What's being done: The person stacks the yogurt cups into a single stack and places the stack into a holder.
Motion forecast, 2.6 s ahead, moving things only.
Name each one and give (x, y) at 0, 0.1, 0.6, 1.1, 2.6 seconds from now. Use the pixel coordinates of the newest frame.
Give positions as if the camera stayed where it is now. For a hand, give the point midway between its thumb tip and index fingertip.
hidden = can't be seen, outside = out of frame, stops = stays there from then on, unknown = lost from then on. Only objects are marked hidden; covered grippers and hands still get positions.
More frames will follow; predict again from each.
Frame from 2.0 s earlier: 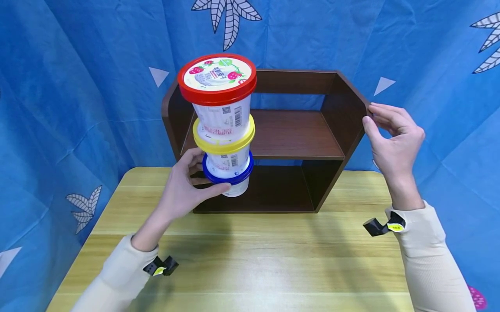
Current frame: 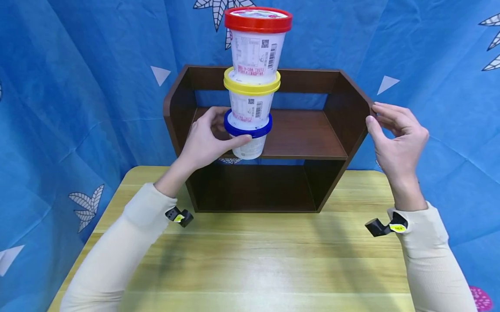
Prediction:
left hand: (241, 124) (241, 123) (241, 121) (241, 120) (232, 154)
right hand: (372, 111) (371, 111) (375, 117) (379, 123) (359, 158)

